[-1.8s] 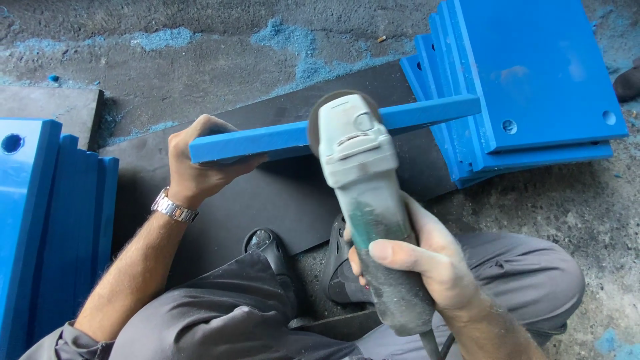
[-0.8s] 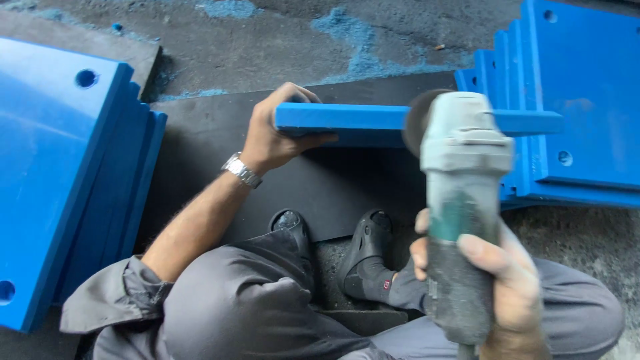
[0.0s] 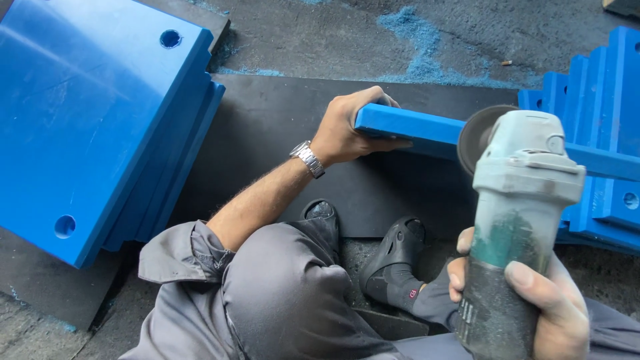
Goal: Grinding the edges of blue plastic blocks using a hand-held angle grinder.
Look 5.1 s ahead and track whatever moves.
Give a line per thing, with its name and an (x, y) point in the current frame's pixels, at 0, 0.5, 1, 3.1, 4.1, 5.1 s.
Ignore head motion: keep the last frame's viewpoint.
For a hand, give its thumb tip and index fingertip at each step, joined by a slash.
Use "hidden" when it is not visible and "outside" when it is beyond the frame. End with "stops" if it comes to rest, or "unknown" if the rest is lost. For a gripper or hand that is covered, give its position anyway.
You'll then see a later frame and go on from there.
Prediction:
blue plastic block: (455, 135) (528, 150) (492, 148) (552, 104) (440, 124) (427, 144)
angle grinder: (515, 225) (482, 226) (441, 230) outside (612, 297) (557, 224)
left hand: (403, 145)/(393, 111) (403, 145)/(394, 111) (396, 143)/(389, 117) (550, 35)/outside (345, 128)/(333, 101) (341, 150)/(332, 129)
right hand: (505, 261)/(471, 228) (475, 270)/(441, 232) (461, 262)/(419, 233) outside/(631, 298) (600, 319)/(576, 290) (540, 234)/(529, 218)

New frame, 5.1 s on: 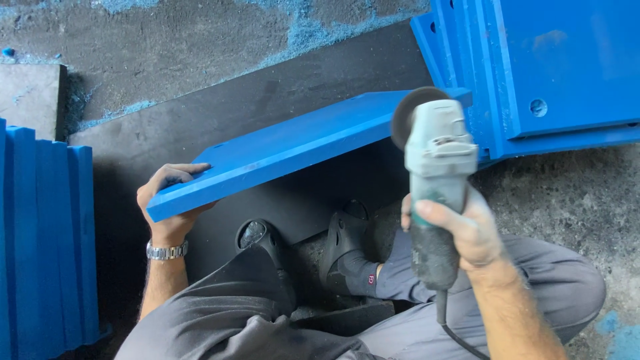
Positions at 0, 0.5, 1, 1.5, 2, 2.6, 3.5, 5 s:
blue plastic block: (305, 143) (304, 145) (304, 144) (306, 145) (317, 137) (298, 144) (289, 155) (299, 117)
angle grinder: (438, 185) (489, 173) (465, 184) (475, 181) (311, 234) (263, 245) (242, 258) (369, 201)
left hand: (219, 191)/(196, 177) (218, 192)/(194, 179) (219, 191)/(196, 177) (219, 191)/(196, 177) (219, 193)/(191, 180) (221, 194)/(194, 179) (214, 193)/(193, 182) (210, 158)/(188, 144)
right hand: (424, 205)/(416, 185) (477, 183)/(461, 171) (456, 197)/(440, 180) (469, 194)/(452, 177) (300, 274)/(301, 231) (250, 282)/(258, 235) (226, 302)/(238, 256) (360, 223)/(352, 206)

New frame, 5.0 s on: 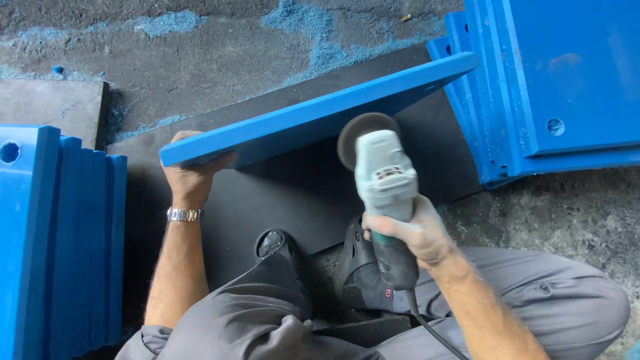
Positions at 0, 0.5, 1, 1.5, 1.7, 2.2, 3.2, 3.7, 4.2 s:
blue plastic block: (318, 120) (319, 119) (323, 114) (341, 117) (309, 132) (298, 121) (344, 135) (359, 136) (357, 139)
angle grinder: (386, 200) (476, 150) (521, 212) (493, 233) (491, 237) (491, 227) (505, 236) (481, 244) (526, 199)
left hand: (232, 158)/(212, 143) (234, 157)/(215, 142) (199, 159)/(177, 132) (303, 134)/(299, 104) (398, 107)/(407, 79) (436, 71)/(428, 57) (267, 173)/(243, 150) (279, 171)/(250, 151) (281, 175)/(255, 157)
right hand: (376, 221)/(369, 206) (477, 151)/(455, 147) (527, 214)/(506, 215) (496, 233)/(474, 225) (491, 235)/(471, 228) (491, 226)/(470, 220) (506, 252)/(481, 216) (478, 273)/(454, 227) (527, 211)/(502, 181)

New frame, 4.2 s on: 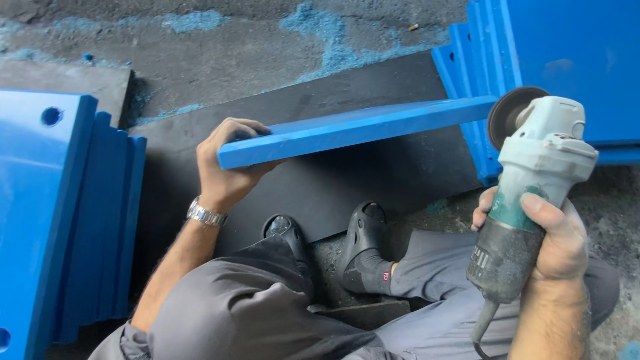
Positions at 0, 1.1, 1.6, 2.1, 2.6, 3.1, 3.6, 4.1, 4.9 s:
blue plastic block: (360, 126) (354, 130) (344, 130) (352, 129) (313, 137) (327, 140) (313, 139) (346, 136) (347, 136)
angle grinder: (525, 190) (525, 194) (448, 199) (536, 194) (371, 210) (380, 220) (366, 217) (309, 224) (447, 227)
left hand: (284, 159)/(260, 139) (282, 161)/(253, 141) (278, 157)/(252, 137) (279, 162)/(252, 142) (277, 165)/(247, 144) (274, 167)/(244, 149) (272, 165)/(243, 147) (268, 166)/(240, 148) (276, 168)/(251, 150)
right hand: (525, 200)/(503, 173) (520, 200)/(496, 180) (440, 221)/(423, 199) (540, 199)/(509, 175) (359, 237)/(358, 204) (364, 234)/(362, 211) (346, 233)/(345, 211) (288, 249)/(296, 218) (459, 219)/(423, 209)

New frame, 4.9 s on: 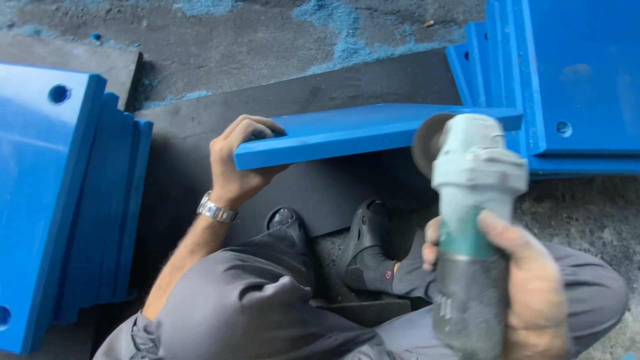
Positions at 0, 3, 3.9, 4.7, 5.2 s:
blue plastic block: (370, 130) hidden (281, 115) (281, 107) (274, 96)
angle grinder: (472, 225) (508, 235) (379, 204) (394, 205) (375, 190)
right hand: (488, 217)/(445, 206) (509, 244)/(486, 226) (389, 227)/(355, 209) (400, 216)/(367, 205) (380, 218)/(341, 199)

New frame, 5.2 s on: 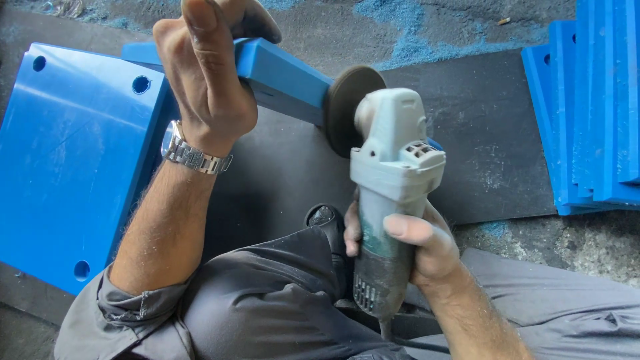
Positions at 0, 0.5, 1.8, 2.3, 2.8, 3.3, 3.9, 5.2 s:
blue plastic block: (280, 88) (295, 98) (365, 104) (398, 116) (516, 163) (541, 184) (562, 180) (461, 153)
angle grinder: (388, 195) (468, 212) outside outside (628, 344) (614, 317) (617, 317) outside
left hand: (202, 63)/(255, 42) (171, 55)/(164, 20) (391, 6)/(360, 43) (617, 94)/(527, 100) (579, 146)/(527, 111) (569, 170)/(533, 131) (583, 194)/(555, 151) (515, 165)/(457, 144)
right hand: (386, 227)/(354, 200) (470, 209)/(444, 203) outside/(631, 262) outside (540, 325)/(592, 341) (532, 306)/(582, 320) (545, 309)/(578, 329) (493, 219)/(486, 213)

